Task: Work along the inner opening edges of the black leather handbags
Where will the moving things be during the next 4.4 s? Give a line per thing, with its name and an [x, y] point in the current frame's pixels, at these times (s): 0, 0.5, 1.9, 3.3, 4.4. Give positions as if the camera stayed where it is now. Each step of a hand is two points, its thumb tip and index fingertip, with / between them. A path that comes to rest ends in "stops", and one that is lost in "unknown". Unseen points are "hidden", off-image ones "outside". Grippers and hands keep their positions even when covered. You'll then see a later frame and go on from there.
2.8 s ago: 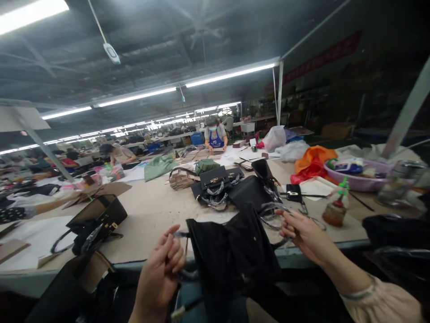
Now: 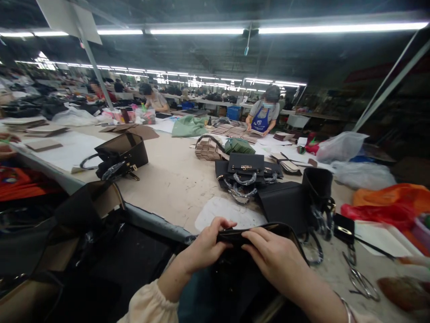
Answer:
black leather handbag with tan interior: [252, 274] [253, 268] [258, 270] [264, 263] [263, 260]
left hand: [230, 244]/[233, 229] [236, 236]/[239, 228] [241, 236]/[246, 225] [244, 230]/[246, 224] [243, 225]/[245, 221]
right hand: [249, 245]/[242, 238] [257, 241]/[257, 245] [264, 237]/[268, 243] [268, 232]/[273, 236] [272, 229]/[277, 231]

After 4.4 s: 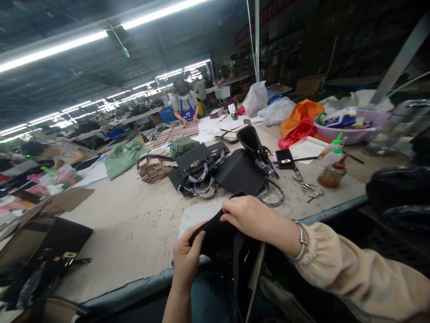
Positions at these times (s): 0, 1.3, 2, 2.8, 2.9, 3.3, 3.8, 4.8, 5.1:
black leather handbag with tan interior: [232, 251] [228, 244] [228, 246] [227, 247] [227, 245] [228, 245] [228, 243] [232, 243] [232, 243]
left hand: [203, 232]/[205, 225] [204, 230]/[204, 224] [202, 234]/[204, 225] [199, 234]/[199, 228] [200, 234]/[199, 227] [201, 231]/[202, 225] [203, 224]/[203, 224] [209, 220]/[209, 216] [209, 219]/[210, 217]
right hand: [224, 218]/[229, 216] [221, 211]/[225, 209] [222, 212]/[225, 209] [221, 210]/[225, 208] [221, 209]/[225, 207] [222, 208]/[226, 206] stops

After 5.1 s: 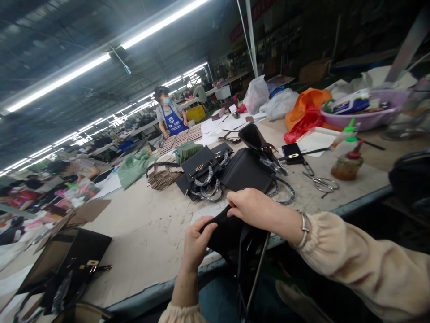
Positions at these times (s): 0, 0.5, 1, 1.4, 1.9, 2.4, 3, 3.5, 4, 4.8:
black leather handbag with tan interior: [240, 247] [239, 244] [239, 245] [242, 241] [243, 240] [243, 239] [245, 236] [246, 232] stops
left hand: [215, 223]/[217, 221] [216, 223]/[218, 223] [219, 217]/[221, 219] [219, 215]/[219, 222] [220, 216]/[219, 223] [220, 215]/[219, 223] [220, 206]/[223, 209] [222, 204]/[225, 202] [222, 203]/[226, 203] [223, 203]/[226, 206]
right hand: [230, 211]/[234, 207] [230, 211]/[233, 206] [227, 210]/[231, 205] [234, 205]/[237, 202] [234, 203]/[233, 193] [232, 202]/[234, 199] [230, 200]/[234, 198] [233, 200]/[232, 194] [240, 193]/[242, 193] [239, 191]/[243, 192]

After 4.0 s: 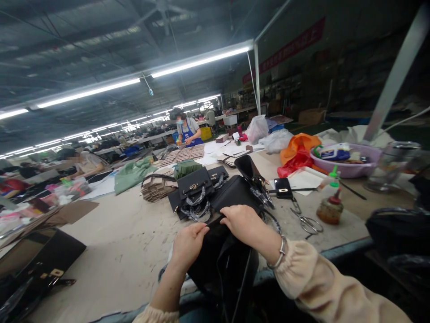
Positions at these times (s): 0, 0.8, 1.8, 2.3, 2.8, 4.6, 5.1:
black leather handbag with tan interior: [225, 263] [225, 262] [224, 266] [228, 261] [229, 259] [216, 260] [213, 262]
left hand: [206, 228]/[209, 228] [206, 228]/[209, 231] [204, 236]/[201, 247] [216, 221]/[219, 223] [217, 221]/[219, 224] [204, 215]/[204, 223] [176, 233]/[175, 244]
right hand: [223, 220]/[225, 220] [223, 218]/[226, 220] [222, 217]/[224, 218] [231, 218]/[230, 210] [232, 212]/[233, 214] [253, 303]/[233, 281] [239, 238]/[230, 208]

